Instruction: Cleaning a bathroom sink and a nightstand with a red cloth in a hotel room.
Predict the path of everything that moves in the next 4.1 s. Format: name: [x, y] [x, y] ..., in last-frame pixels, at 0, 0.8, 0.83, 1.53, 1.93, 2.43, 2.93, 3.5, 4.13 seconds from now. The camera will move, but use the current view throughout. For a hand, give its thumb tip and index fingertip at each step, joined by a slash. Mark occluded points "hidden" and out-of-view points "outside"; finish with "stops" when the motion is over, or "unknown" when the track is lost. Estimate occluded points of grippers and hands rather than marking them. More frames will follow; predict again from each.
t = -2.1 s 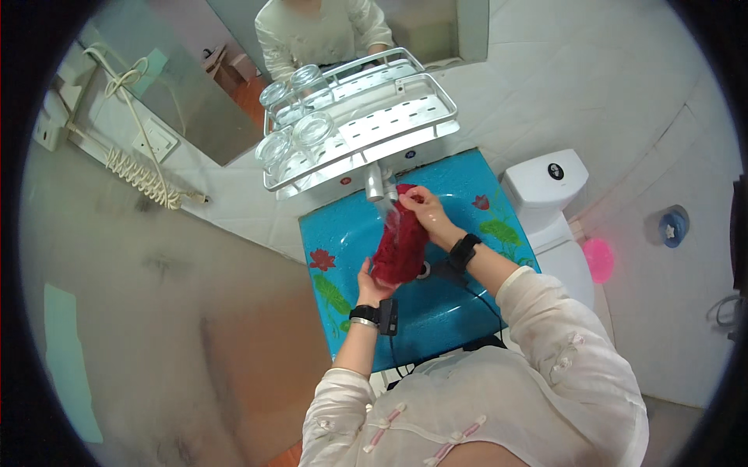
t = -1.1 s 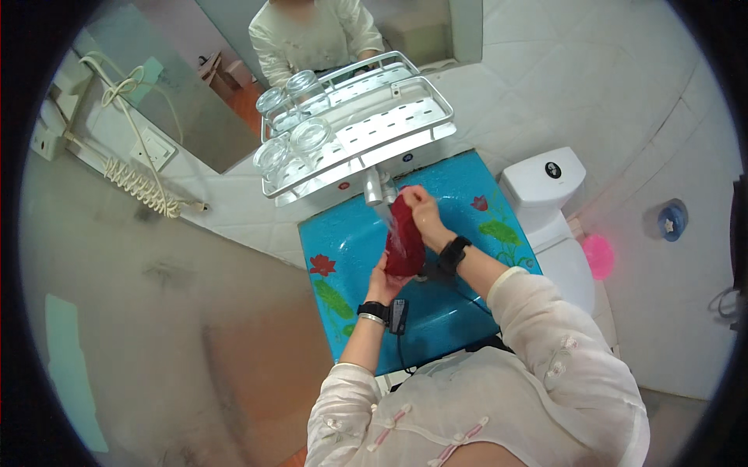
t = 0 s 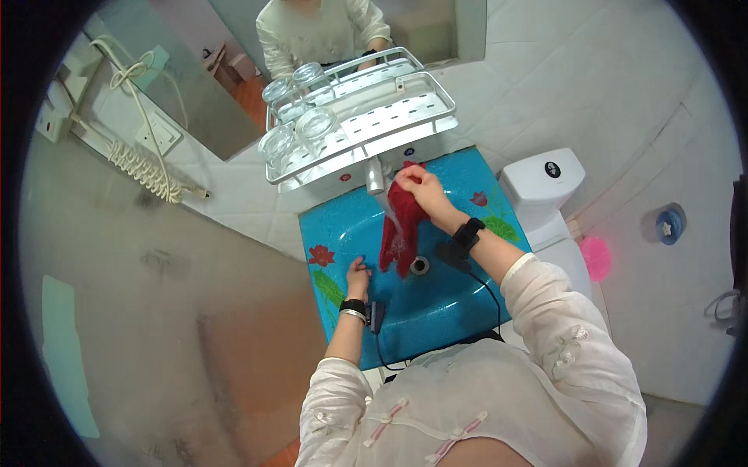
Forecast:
red cloth: [402, 224] [397, 237] [396, 240] [377, 252] [392, 251] [391, 258] [402, 267] [390, 260] [391, 253]
left hand: [378, 265]/[365, 253] [390, 238]/[384, 218] [390, 237]/[382, 217] [370, 253]/[362, 233] [357, 236]/[370, 225] [376, 238]/[375, 233] [379, 261]/[389, 261] [364, 242]/[350, 226] [391, 273]/[385, 257]
right hand: [401, 179]/[399, 181] [416, 222]/[421, 221] [413, 230]/[418, 229] [380, 194]/[375, 199] [410, 226]/[390, 247] [406, 288]/[403, 271] [410, 287]/[413, 287] [408, 261]/[383, 274] [408, 252]/[401, 236]

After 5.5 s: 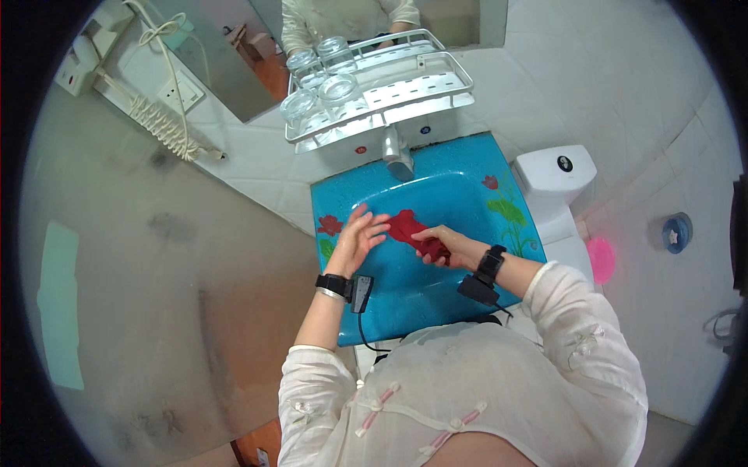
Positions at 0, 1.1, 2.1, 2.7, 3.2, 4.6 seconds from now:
red cloth: [413, 232] [400, 232] [399, 214] [408, 233] [456, 210] outside
left hand: [370, 214]/[378, 209] [384, 232]/[383, 221] [399, 229]/[391, 219] [414, 246]/[406, 237] [410, 278]/[379, 260] outside
right hand: [416, 237]/[416, 241] [423, 246]/[416, 223] [415, 219]/[412, 198] [420, 236]/[420, 218] [463, 223]/[460, 209] outside

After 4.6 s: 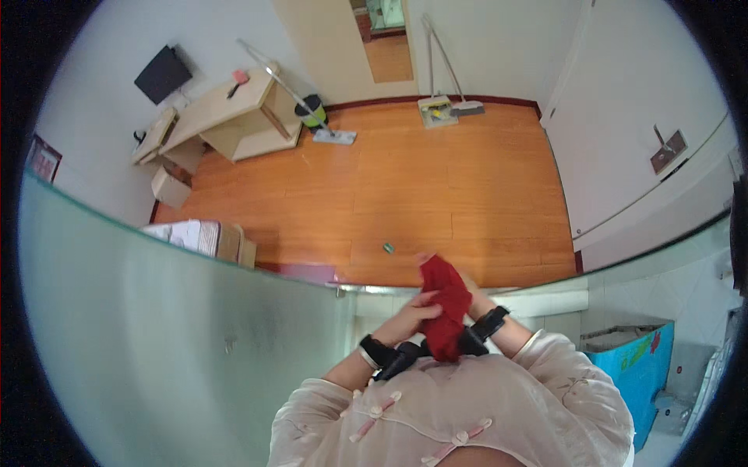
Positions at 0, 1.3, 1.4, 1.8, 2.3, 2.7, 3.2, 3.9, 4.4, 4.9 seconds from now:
red cloth: [445, 304] [299, 134] [294, 124] [273, 105] [241, 117] [224, 147] [189, 141] [187, 160] [218, 149] [172, 173]
left hand: [438, 310]/[450, 297] [300, 118]/[298, 115] [292, 108]/[288, 106] [277, 87]/[267, 83] [242, 108]/[237, 106] [218, 163]/[218, 164] [187, 141]/[186, 144] [182, 206]/[183, 213] [174, 222]/[177, 225] [152, 219]/[154, 222]
right hand: [443, 254]/[422, 257] [295, 121]/[294, 141] [292, 118]/[292, 135] [288, 110]/[286, 119] [239, 126]/[239, 134] [221, 136]/[222, 143] [203, 131]/[209, 140] [182, 159]/[184, 162] [213, 150]/[217, 150] [168, 171]/[171, 171]

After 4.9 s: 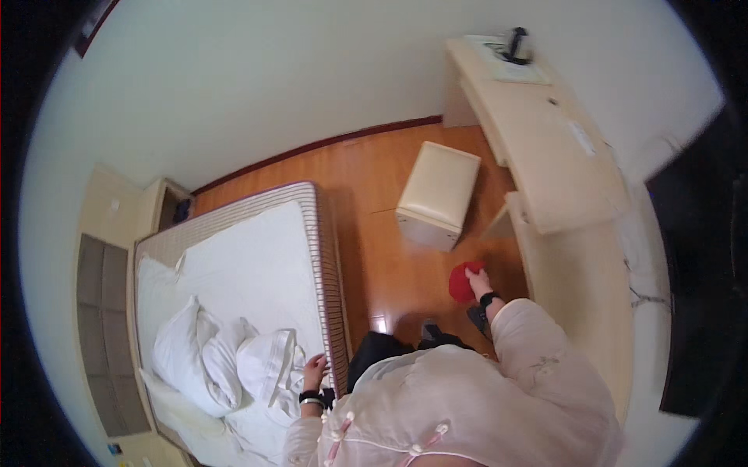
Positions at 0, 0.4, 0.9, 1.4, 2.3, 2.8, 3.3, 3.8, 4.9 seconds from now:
red cloth: [464, 283] [430, 228] [391, 158] [362, 111] [275, 115] [225, 143] [190, 165] [161, 184] [148, 199]
left hand: [324, 358]/[324, 355] [317, 326]/[318, 329] [285, 221]/[287, 226] [296, 214]/[301, 221] [226, 205]/[230, 211] [218, 220]/[223, 225] [173, 232]/[177, 241] [150, 234]/[151, 244] [158, 235]/[159, 245]
right hand: [466, 268]/[470, 264] [430, 214]/[432, 215] [402, 162]/[407, 166] [355, 105]/[360, 107] [267, 114]/[273, 108] [219, 142]/[224, 142] [185, 164]/[189, 163] [158, 183]/[161, 182] [151, 202]/[149, 200]

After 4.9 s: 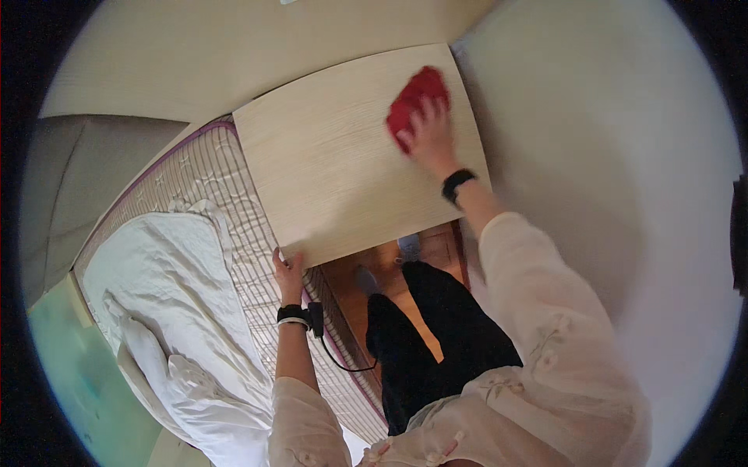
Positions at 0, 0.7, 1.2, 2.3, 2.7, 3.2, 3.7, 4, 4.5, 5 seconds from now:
red cloth: [416, 105] [480, 150] [487, 167] [447, 94] [425, 89] [441, 132] [440, 141] stops
light wooden nightstand: [360, 154] [361, 152] [366, 161] [375, 201] [367, 198] [386, 234] [384, 245] [387, 246] stops
left hand: [299, 253]/[279, 249] [307, 244]/[280, 245] [312, 257]/[289, 255] [327, 293]/[303, 284] [324, 291]/[302, 286] [337, 320]/[318, 314] [341, 335]/[322, 326] [227, 267]/[204, 251] [230, 148]/[191, 152] [234, 144]/[202, 144]
right hand: [403, 133]/[414, 110] [470, 152]/[487, 142] [478, 168]/[493, 159] [436, 99]/[455, 80] [415, 85]/[433, 77] [436, 131]/[453, 121] [437, 143]/[452, 130] [438, 143]/[452, 128] [444, 144]/[457, 127] [449, 149]/[460, 129]

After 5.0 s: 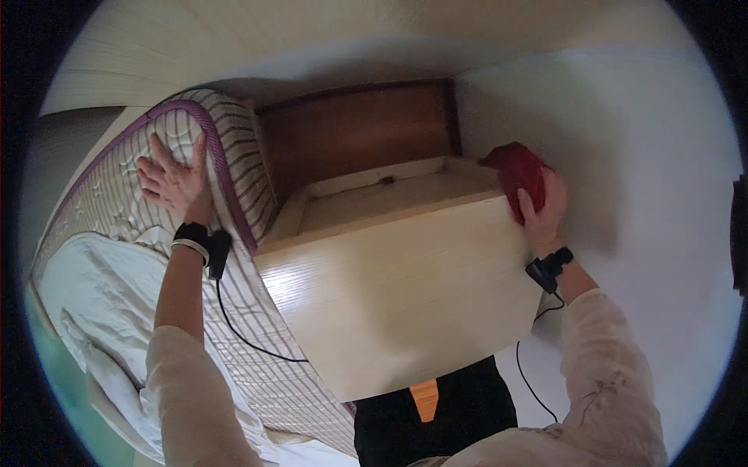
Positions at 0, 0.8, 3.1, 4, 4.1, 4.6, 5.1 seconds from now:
red cloth: [518, 176] [346, 121] [437, 101] [330, 122] [351, 115] [436, 109] [364, 106]
right hand: [522, 190]/[540, 167] [353, 121]/[335, 108] [437, 103]/[441, 90] [350, 125]/[339, 122] [369, 117]/[356, 113] [433, 106]/[434, 95] [363, 112]/[355, 101]

